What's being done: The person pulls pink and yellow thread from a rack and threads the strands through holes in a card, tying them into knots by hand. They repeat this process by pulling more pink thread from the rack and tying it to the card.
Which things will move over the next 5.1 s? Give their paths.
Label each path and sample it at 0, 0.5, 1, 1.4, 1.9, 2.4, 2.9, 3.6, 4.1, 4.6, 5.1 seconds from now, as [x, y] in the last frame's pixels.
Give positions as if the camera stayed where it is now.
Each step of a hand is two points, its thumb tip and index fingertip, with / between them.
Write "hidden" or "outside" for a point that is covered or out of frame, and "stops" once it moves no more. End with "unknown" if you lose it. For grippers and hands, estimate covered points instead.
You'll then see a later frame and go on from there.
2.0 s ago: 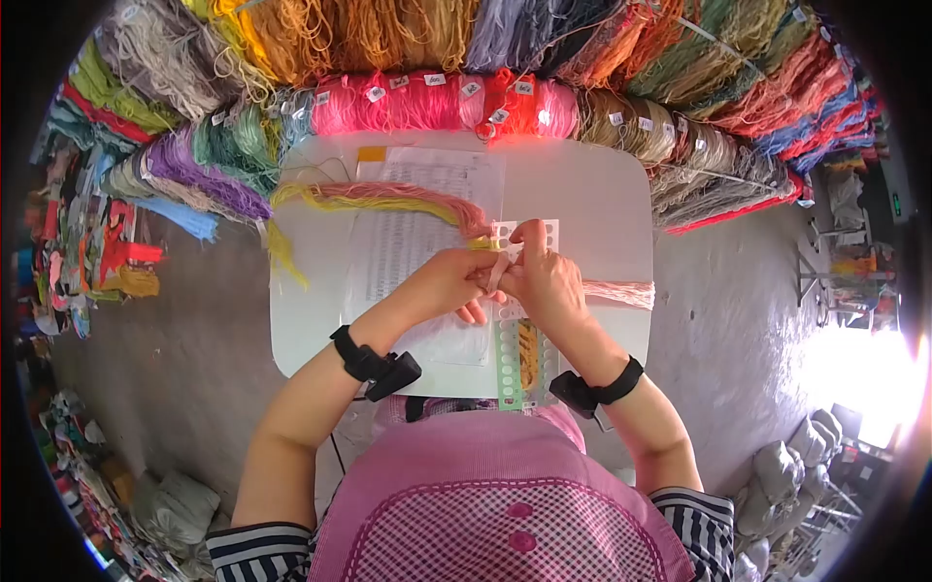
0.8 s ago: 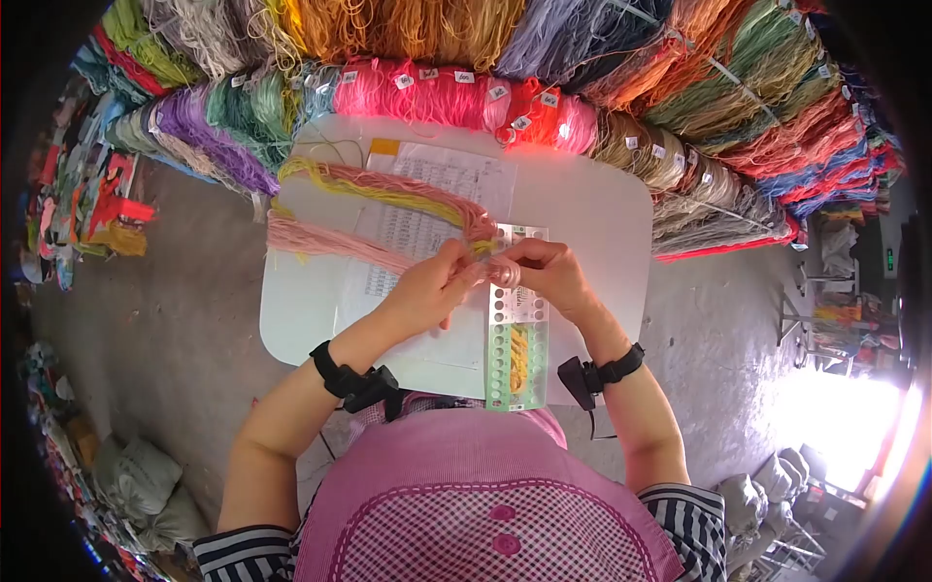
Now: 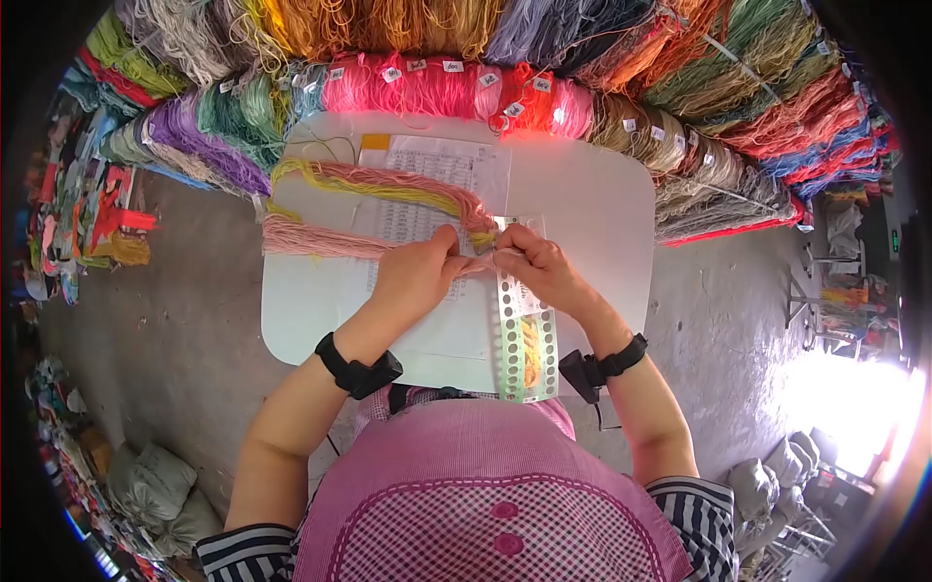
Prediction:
white and green perforated thread card: [524, 308] [517, 314] [519, 311] [529, 314] [548, 307] [540, 301] [544, 282] [522, 275] stops
pink thread bundle: [367, 247] [365, 252] [370, 242] [324, 251] [393, 260] [390, 265] [400, 272] stops
pink and yellow thread bundle: [383, 182] [383, 182] [383, 182] [362, 184] [397, 234] [392, 237] [400, 239] stops
left hand: [465, 260]/[449, 253] [394, 273]/[386, 269] [477, 271]/[467, 260] [469, 268]/[459, 222] [314, 269]/[307, 250] [387, 278]/[387, 207] [404, 283]/[392, 211] [424, 283]/[413, 212] [430, 285]/[417, 221] unknown
right hand: [496, 260]/[501, 257] [487, 285]/[483, 262] [500, 280]/[506, 245] [534, 281]/[538, 267] [559, 269]/[559, 263] [551, 263]/[552, 254] [556, 241]/[558, 227] [545, 257]/[578, 210] [528, 284]/[545, 227] [561, 277]/[576, 240] [614, 302]/[623, 279]

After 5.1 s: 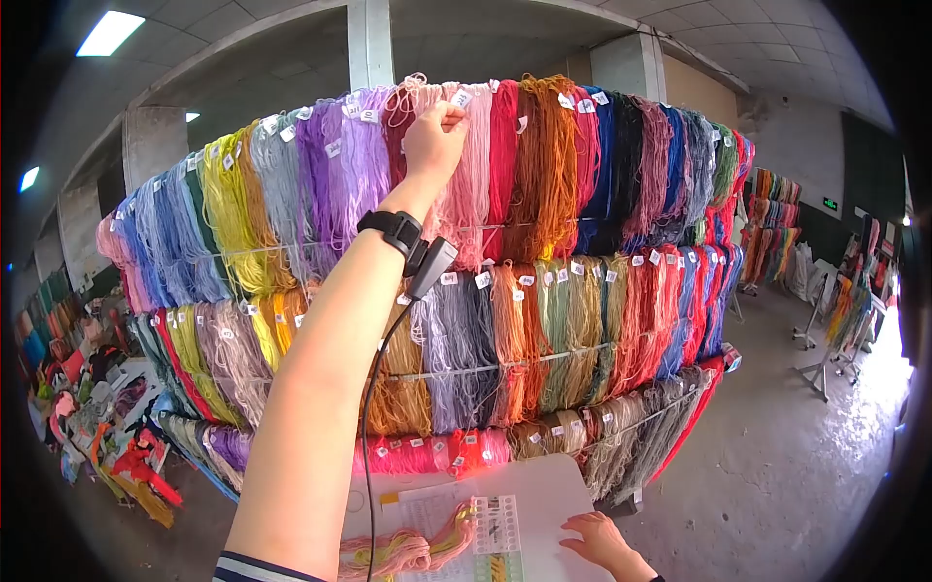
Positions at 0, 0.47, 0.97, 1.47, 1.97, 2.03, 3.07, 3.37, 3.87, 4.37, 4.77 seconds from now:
pale pink thread strands: hidden [472, 159] [510, 230] [600, 292] [685, 510] [680, 511] [547, 292] [603, 371] [679, 478] [645, 388] [691, 483]
left hand: [473, 126]/[470, 119] [466, 139]/[454, 143] [531, 327]/[524, 323] [507, 253]/[498, 251] [486, 136]/[470, 145] [483, 134]/[467, 143] [512, 282]/[506, 284] [503, 143]/[482, 125] [540, 233]/[543, 238] [547, 249]/[550, 239] [483, 139]/[469, 144]
right hand: [562, 544]/[563, 528] [575, 525]/[576, 512] [572, 274]/[549, 275] [644, 396]/[640, 406] [719, 467]/[712, 478] [719, 464]/[711, 475] [579, 290]/[560, 298] [628, 361]/[615, 371] [697, 412]/[689, 415] [704, 350]/[690, 359] [757, 469]/[756, 473]

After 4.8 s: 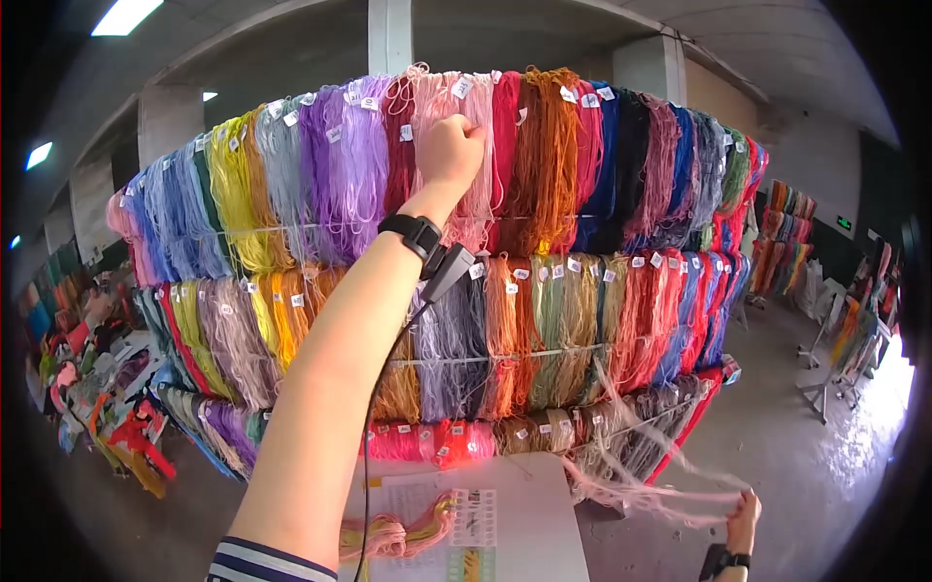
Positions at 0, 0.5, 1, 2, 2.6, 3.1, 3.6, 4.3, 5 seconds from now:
pale pink thread strands: [677, 495] [681, 508] [624, 434] [645, 492] [671, 498] [595, 477] outside hidden hidden
left hand: [482, 129]/[468, 134] [477, 128]/[467, 133] [552, 268]/[537, 277] [494, 112]/[476, 117] [490, 130]/[499, 139] [384, 455]/[395, 471] unknown
right hand: [746, 487]/[744, 491] [704, 448]/[701, 453] [643, 365]/[629, 355] [701, 473]/[697, 481] [680, 463]/[676, 468] [637, 443]/[633, 450] unknown

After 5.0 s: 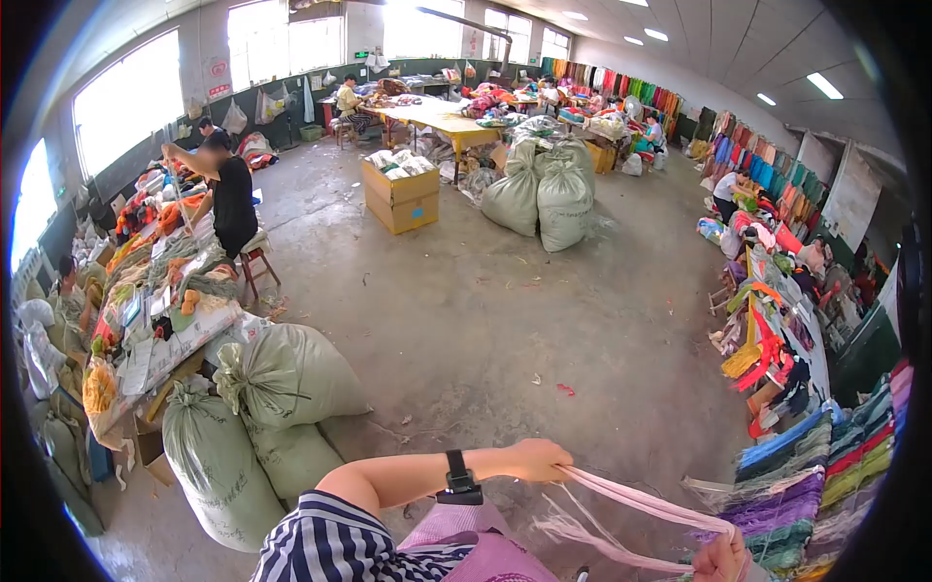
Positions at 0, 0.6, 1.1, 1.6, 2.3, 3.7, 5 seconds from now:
pale pink thread strands: [658, 508] [667, 517] [667, 540] [671, 564] [625, 568] outside hidden
left hand: [566, 479]/[556, 478] [548, 467]/[545, 463] [543, 483]/[534, 472] [553, 472]/[551, 468] [630, 563]/[613, 555] [691, 567]/[678, 576] unknown
right hand: [725, 532]/[725, 541] [772, 546]/[761, 561] [786, 570]/outside [762, 573]/[754, 570] [641, 568]/[639, 577] outside unknown

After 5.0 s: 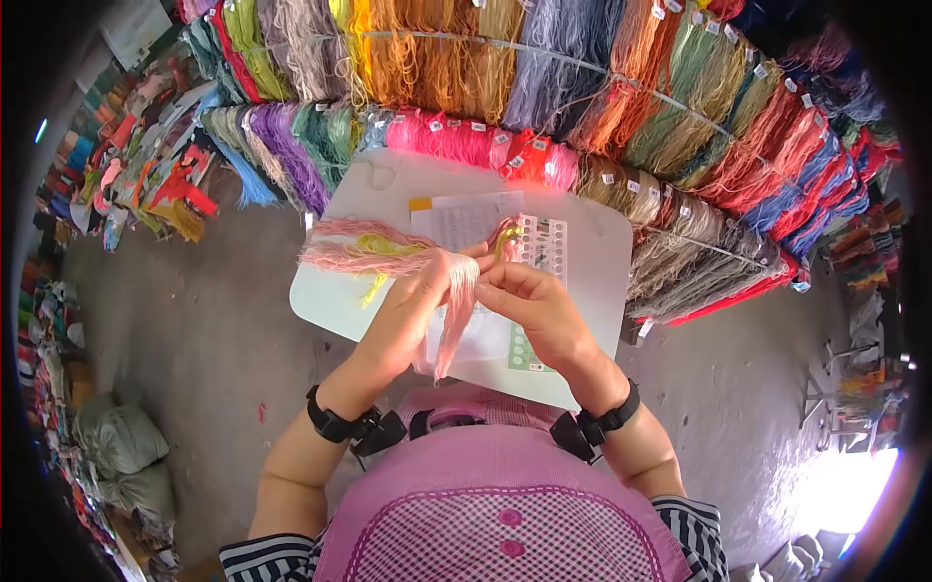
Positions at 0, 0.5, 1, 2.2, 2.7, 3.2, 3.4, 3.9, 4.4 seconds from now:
pale pink thread strands: [462, 287] [422, 296] [450, 278] [460, 260] [478, 262] [474, 262] [472, 260] [472, 250] [473, 261]
left hand: [444, 256]/[482, 272] [425, 295]/[443, 294] [452, 274]/[475, 276] [466, 262]/[484, 256] [462, 248]/[489, 254] [469, 268]/[486, 265] [462, 270]/[479, 266] [459, 260]/[481, 256] [452, 257]/[477, 258]
right hand: [482, 294]/[473, 292] [455, 311]/[447, 305] [492, 290]/[479, 290] [494, 279]/[484, 270] [493, 274]/[479, 275] [493, 287]/[481, 269] [492, 286]/[481, 267] [508, 268]/[490, 263] [495, 279]/[482, 270]

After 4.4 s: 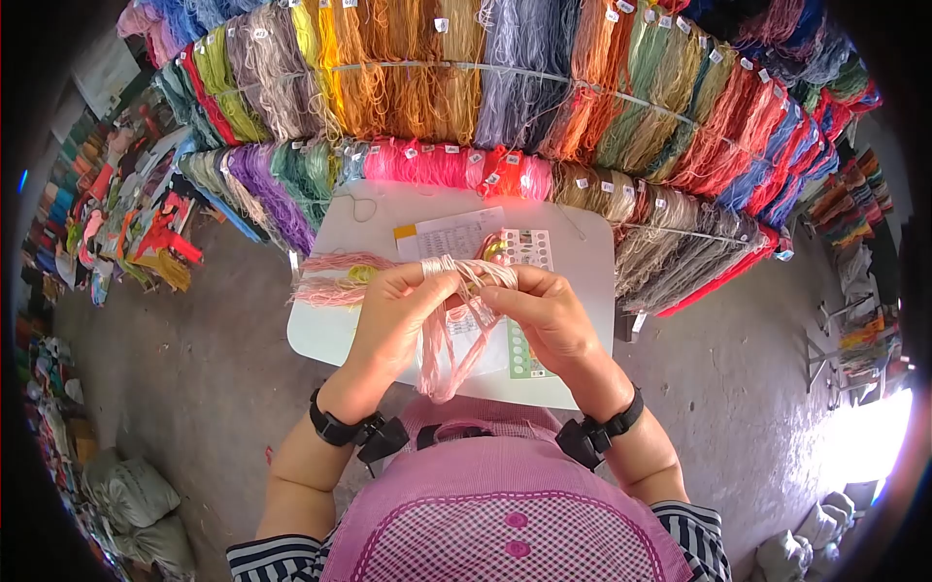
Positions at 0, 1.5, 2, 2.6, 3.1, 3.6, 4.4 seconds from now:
left hand: [446, 276]/[469, 274] [442, 266]/[472, 271] [446, 278]/[466, 285] [463, 280]/[483, 277] [451, 255]/[489, 267] [465, 289]/[474, 284] [432, 245]/[483, 256]

